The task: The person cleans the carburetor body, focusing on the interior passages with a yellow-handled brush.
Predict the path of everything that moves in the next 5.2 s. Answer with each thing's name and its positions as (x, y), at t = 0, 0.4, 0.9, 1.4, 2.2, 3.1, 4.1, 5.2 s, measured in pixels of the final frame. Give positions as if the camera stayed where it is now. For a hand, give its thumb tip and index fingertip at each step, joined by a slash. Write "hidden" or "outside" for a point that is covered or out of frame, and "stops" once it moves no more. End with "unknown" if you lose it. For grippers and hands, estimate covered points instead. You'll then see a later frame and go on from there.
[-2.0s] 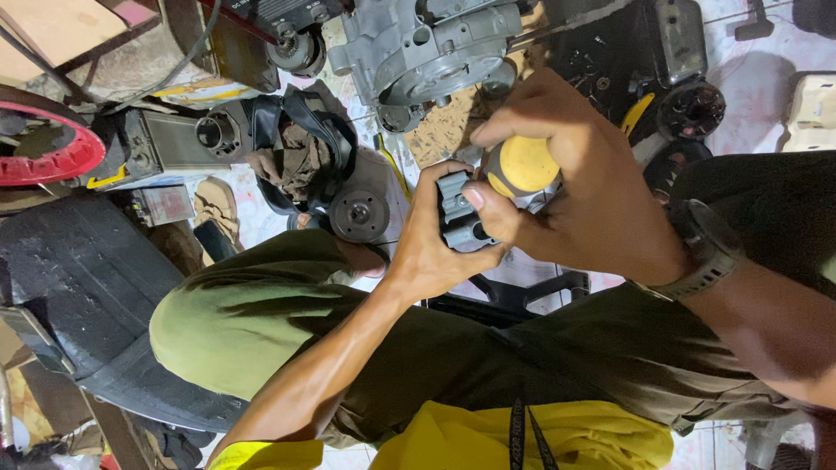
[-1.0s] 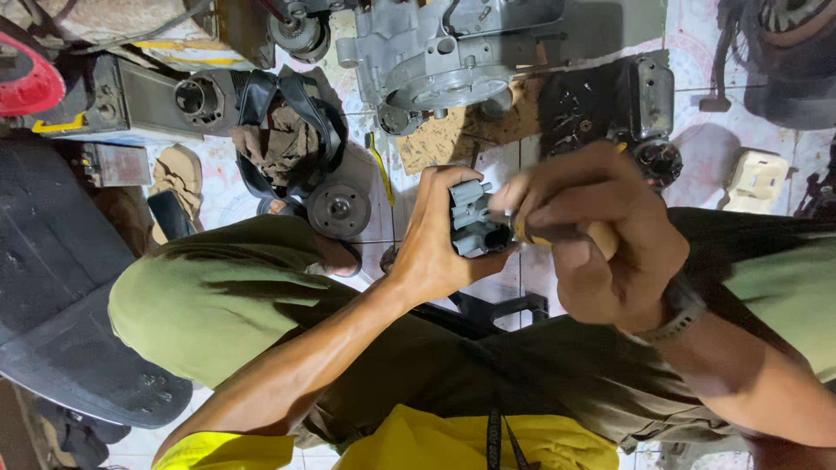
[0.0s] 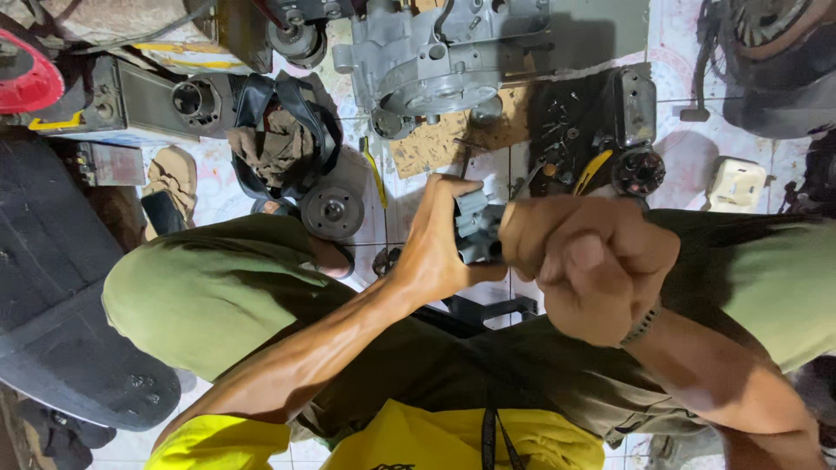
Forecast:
gray metal carburetor body: (478, 227) (469, 214) (461, 213) (460, 211) (459, 210) (463, 215) (459, 212) (456, 211)
yellow and gray screwdriver: (532, 213) (534, 212) (518, 215) (521, 214) (505, 201) (507, 208) (501, 197) (500, 190)
left hand: (514, 275)/(472, 187) (503, 252)/(460, 177) (510, 255)/(455, 176) (504, 245)/(454, 174) (499, 242)/(449, 171) (495, 248)/(451, 181) (500, 245)/(446, 174) (496, 245)/(445, 173)
right hand: (577, 242)/(552, 269) (533, 227)/(520, 206) (516, 251)/(546, 200) (516, 252)/(551, 200) (532, 233)/(519, 187) (508, 238)/(513, 188) (535, 229)/(512, 179) (513, 220)/(508, 150)

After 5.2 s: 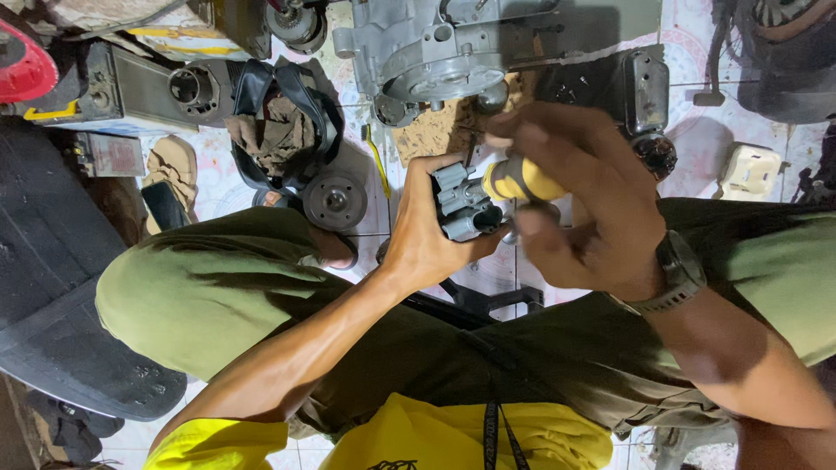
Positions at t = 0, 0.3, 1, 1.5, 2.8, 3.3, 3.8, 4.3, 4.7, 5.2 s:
left hand: (505, 238)/(451, 162) (504, 234)/(450, 160) (510, 236)/(451, 159) (484, 207)/(453, 164) stops
right hand: (528, 212)/(524, 136) (525, 209)/(534, 139) (539, 211)/(529, 143) (543, 221)/(526, 145) (530, 206)/(523, 138) (541, 217)/(521, 171) (550, 207)/(515, 141) (543, 224)/(528, 164) (512, 230)/(513, 180) (552, 221)/(510, 168)

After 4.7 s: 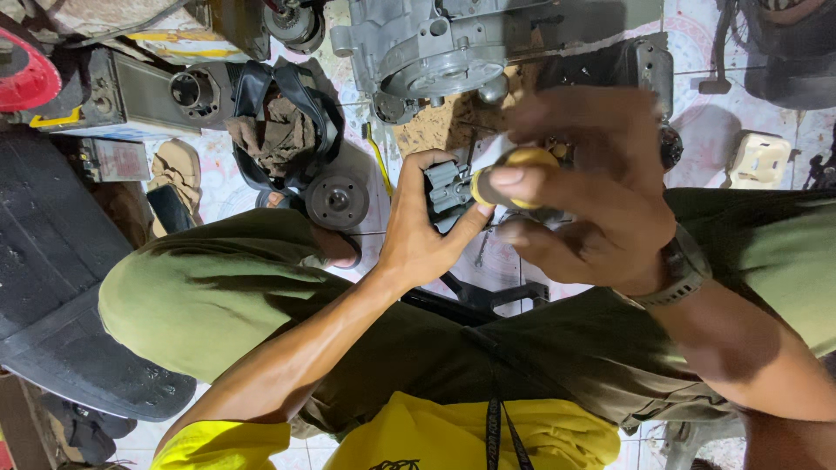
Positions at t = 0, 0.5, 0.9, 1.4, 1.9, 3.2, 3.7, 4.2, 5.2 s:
yellow and gray screwdriver: (504, 184) (503, 178) (502, 172) (506, 170) (508, 181) (507, 161) (512, 161) (503, 165) (512, 166)
right hand: (506, 223)/(505, 172) (544, 213)/(501, 160) (533, 206)/(507, 161) (506, 232)/(520, 195) (516, 208)/(498, 166) (531, 195)/(527, 149) (507, 202)/(527, 183) (535, 199)/(513, 142) (508, 199)/(526, 171)

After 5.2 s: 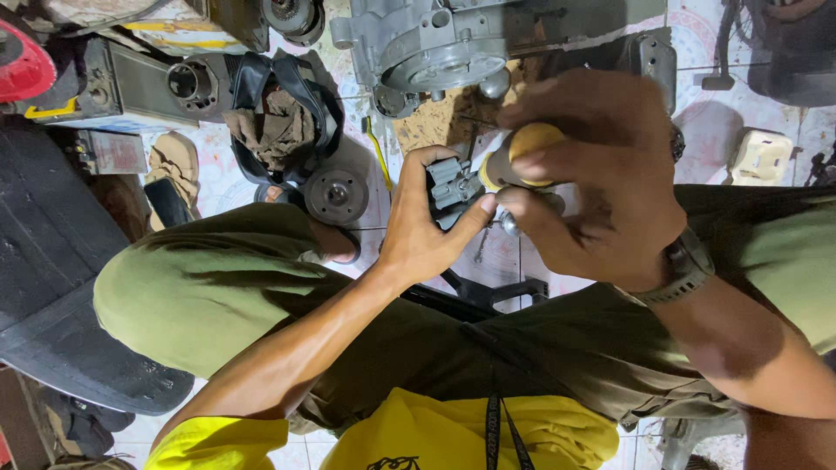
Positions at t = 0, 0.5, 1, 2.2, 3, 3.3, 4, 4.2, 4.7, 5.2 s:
gray metal carburetor body: (452, 191) (449, 188) (450, 188) (438, 188) (446, 192) (458, 196) (500, 190) stops
yellow and gray screwdriver: (516, 159) (514, 157) (514, 160) (505, 155) (502, 134) (513, 151) (564, 148) (569, 141) stops
left hand: (486, 200)/(451, 158) (480, 194)/(450, 156) (481, 194)/(449, 154) (471, 195)/(444, 155) (487, 206)/(453, 162) (497, 213)/(464, 162) (536, 214)/(505, 158) (535, 211)/(504, 156) (532, 212)/(502, 157) (528, 209)/(499, 158)
right hand: (512, 193)/(530, 164) (515, 192)/(515, 140) (520, 194)/(525, 146) (490, 186)/(495, 119) (475, 190)/(476, 173) (491, 193)/(503, 123) (537, 190)/(535, 174) (535, 191)/(537, 166) (534, 191)/(530, 167) (526, 195)/(531, 162)

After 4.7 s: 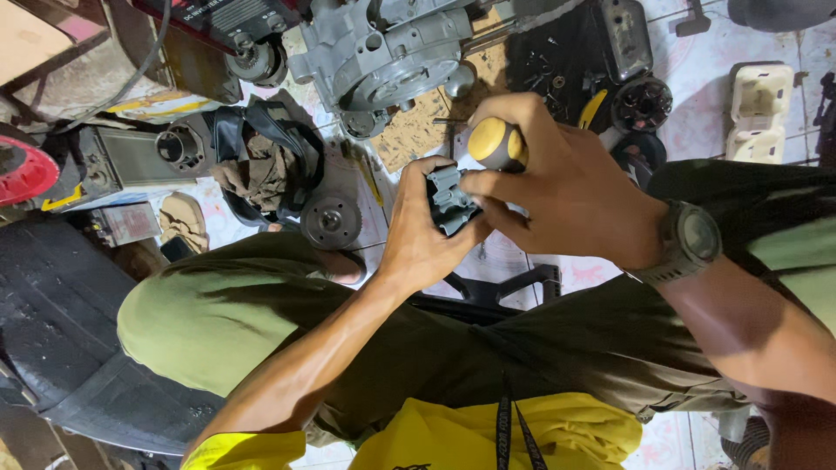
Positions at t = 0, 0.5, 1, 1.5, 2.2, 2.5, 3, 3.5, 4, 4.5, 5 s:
gray metal carburetor body: (451, 200) (448, 199) (453, 200) (446, 196) (455, 200) (455, 207) (448, 211) (452, 210) (446, 205) (438, 197) (426, 198)
yellow and gray screwdriver: (496, 144) (499, 140) (500, 140) (575, 67) (574, 47) (552, 88) (517, 140) (519, 143) (541, 120) (591, 94) (590, 99)
small brass valve fitting: hidden hidden hidden (466, 176) (474, 183) (474, 195) (473, 202) (484, 198) (490, 185) hidden hidden
left hand: (487, 215)/(449, 166) (482, 213)/(446, 168) (490, 217)/(448, 167) (488, 205)/(439, 168) (504, 218)/(446, 167) (498, 231)/(449, 168) (493, 237)/(446, 171) (494, 236)/(448, 171) (488, 229)/(439, 168) (479, 224)/(420, 166) (455, 225)/(403, 156)
right hand: (479, 197)/(464, 177) (474, 202)/(467, 170) (481, 194)/(467, 178) (554, 117)/(558, 94) (561, 78)/(537, 84) (531, 146)/(502, 141) (480, 220)/(473, 187) (485, 209)/(494, 187) (501, 195)/(518, 168) (549, 140)/(556, 126) (562, 122)/(572, 116)

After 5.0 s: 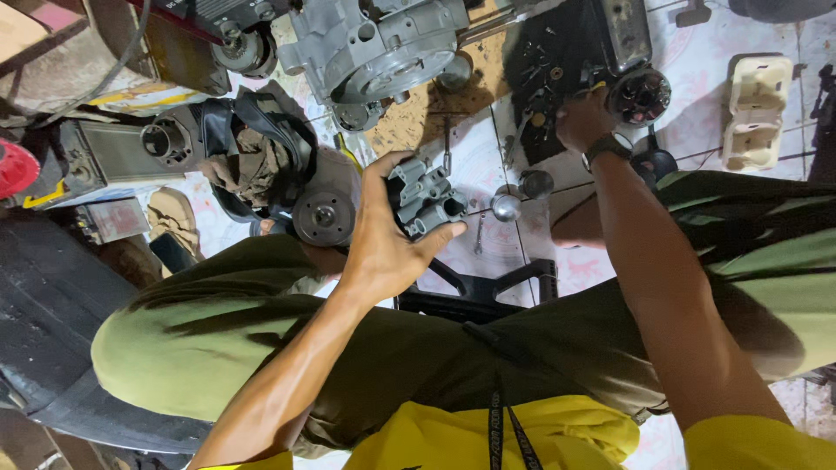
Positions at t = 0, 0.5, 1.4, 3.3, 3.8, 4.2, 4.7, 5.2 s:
gray metal carburetor body: (426, 197) (414, 198) (398, 188) (315, 192) (254, 205) (260, 203) (317, 194) (353, 162)
yellow and gray screwdriver: (590, 91) (496, 134) (496, 135) (482, 163) stops
thin yellow-handled brush: (349, 153) (349, 153) (349, 153) (349, 153) (349, 153) (351, 129) (353, 98) hidden
left hand: (456, 225)/(402, 154) (450, 223)/(392, 148) (426, 207)/(363, 149) (349, 209)/(274, 161) (287, 225)/(203, 169) (287, 215)/(210, 164) (248, 181)/(301, 152) (305, 135)/(357, 145)
right hand: (562, 114)/(572, 108) (484, 170)/(486, 141) (476, 151)/(479, 127) (397, 191)/(397, 176) (369, 189)/(369, 160) (387, 192)/(388, 175) (437, 116)/(431, 95) (459, 66)/(439, 34)

